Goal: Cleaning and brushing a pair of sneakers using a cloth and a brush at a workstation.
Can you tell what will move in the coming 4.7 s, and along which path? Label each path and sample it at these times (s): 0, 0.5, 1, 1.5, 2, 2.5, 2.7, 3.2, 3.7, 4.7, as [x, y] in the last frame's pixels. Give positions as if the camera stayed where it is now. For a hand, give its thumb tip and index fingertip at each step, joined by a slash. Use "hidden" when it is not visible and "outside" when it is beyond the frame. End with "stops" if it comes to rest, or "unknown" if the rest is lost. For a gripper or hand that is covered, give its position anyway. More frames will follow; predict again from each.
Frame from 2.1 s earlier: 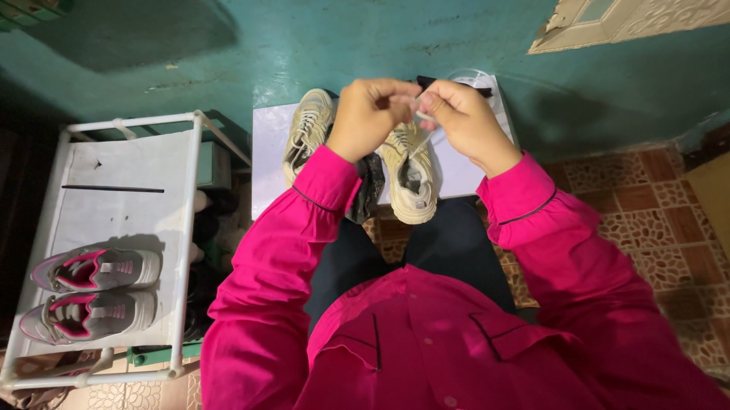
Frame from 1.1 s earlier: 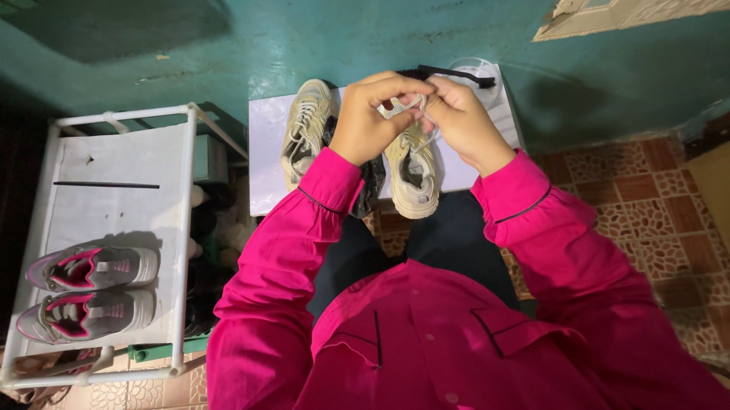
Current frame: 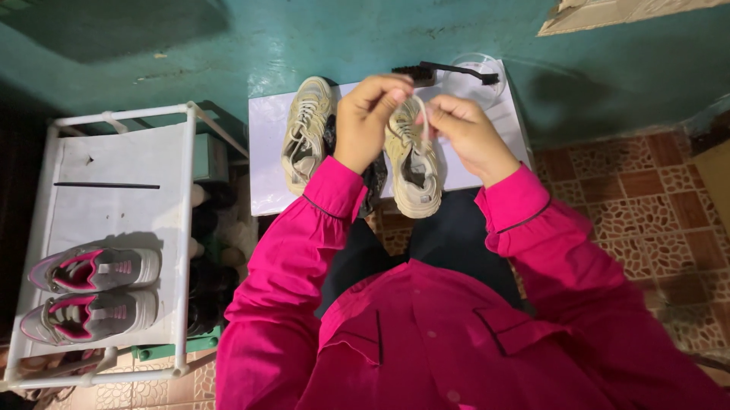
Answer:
left hand: [404, 88]/[412, 91] [282, 132]/[291, 136] [403, 168]/[400, 155] [395, 144]/[395, 146] [398, 135]/[404, 142] [401, 134]/[406, 123] [406, 134]/[405, 128] [406, 123]/[412, 127] [411, 136]/[408, 136] [411, 162]/[405, 161]
right hand: [425, 106]/[420, 119] [524, 117]/[520, 123] [420, 163]/[416, 149] [429, 138]/[429, 143] [420, 124]/[418, 132] [419, 125]/[411, 120] [410, 128]/[404, 120] [407, 136]/[403, 116] [413, 122]/[404, 116] [419, 128]/[421, 120]

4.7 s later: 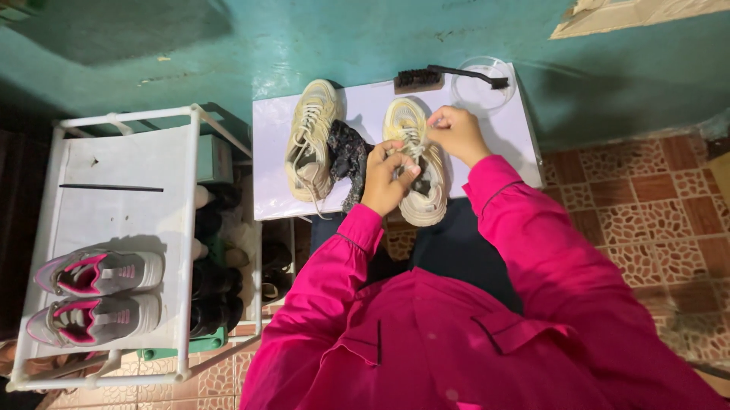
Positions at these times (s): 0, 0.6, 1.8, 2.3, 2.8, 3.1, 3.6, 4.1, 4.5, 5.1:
cream sneaker: [416, 161] [414, 158] [408, 163] [401, 164] [395, 142] stops
cream sneaker: [311, 140] [311, 140] [311, 140] [311, 140] [311, 140] [311, 140] [306, 137] [343, 154] [325, 168] [325, 168]
dark floral cloth: [349, 157] [349, 157] [349, 157] [349, 157] [349, 157] [334, 172] [367, 201] [410, 163] [324, 190] [377, 204]
left hand: [418, 168]/[411, 167] [403, 182]/[407, 187] [381, 196]/[377, 186] [378, 185]/[371, 167] [336, 197]/[333, 189] [315, 195]/[306, 183] [320, 177]/[305, 162] [373, 197]/[363, 186] [333, 191]/[341, 180] [343, 189]/[356, 196]
right hand: [426, 131]/[428, 123] [440, 125]/[441, 130] [433, 153]/[434, 151] [424, 215]/[421, 182] [417, 181]/[413, 154] [351, 189]/[350, 154] [401, 191]/[378, 181] [454, 166]/[438, 131] [373, 209]/[363, 192] [434, 183]/[434, 148]

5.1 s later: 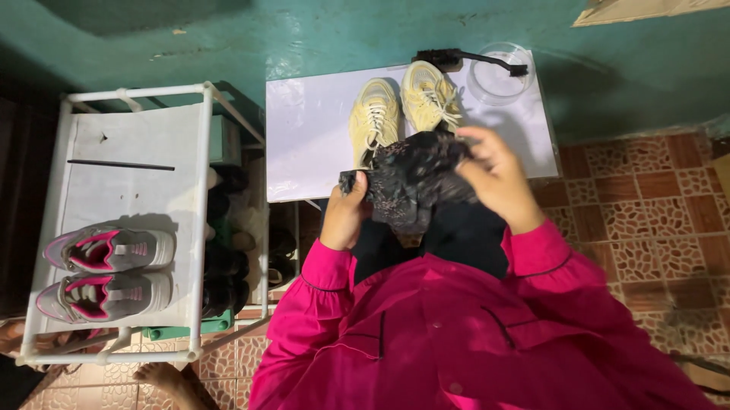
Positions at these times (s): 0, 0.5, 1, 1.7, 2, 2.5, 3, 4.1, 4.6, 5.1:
dark floral cloth: [411, 179] [445, 155] [458, 143] [479, 175] [493, 202] [495, 207] [463, 197] [454, 148] [442, 211] [424, 184]
left hand: [362, 170]/[374, 179] [313, 168]/[327, 167] [256, 181]/[283, 158] [429, 226]/[414, 166] [437, 201]/[424, 172] [472, 217]/[466, 191] [342, 191]/[338, 198] [398, 181]/[381, 162] [410, 189]/[408, 178] [392, 183]/[345, 158]
right hand: [456, 166]/[457, 130] [572, 115]/[568, 104] [680, 82]/[664, 50] [497, 196]/[488, 141] [508, 198]/[489, 153] [505, 244]/[469, 189] [544, 225]/[521, 163] [484, 147]/[481, 127] [441, 180]/[443, 138] [460, 192]/[435, 152]

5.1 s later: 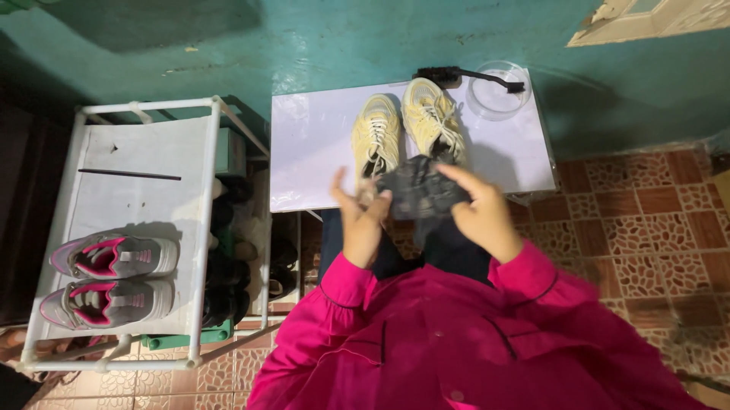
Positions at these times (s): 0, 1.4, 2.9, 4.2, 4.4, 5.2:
cream sneaker: [376, 147] [382, 149] [383, 150] [385, 156] [385, 156] [368, 163]
dark floral cloth: [422, 194] [360, 106] [351, 205] [474, 226] [481, 218] [521, 199]
left hand: [391, 194]/[346, 169] [394, 112]/[398, 93] [332, 178]/[336, 170] [353, 252]/[337, 245] [357, 254]/[341, 250] [377, 220]/[378, 195]
right hand: [458, 203]/[434, 164] [372, 201]/[384, 180] [378, 205]/[385, 166] [482, 213]/[471, 188] [491, 209]/[486, 184] [528, 185]/[545, 168]

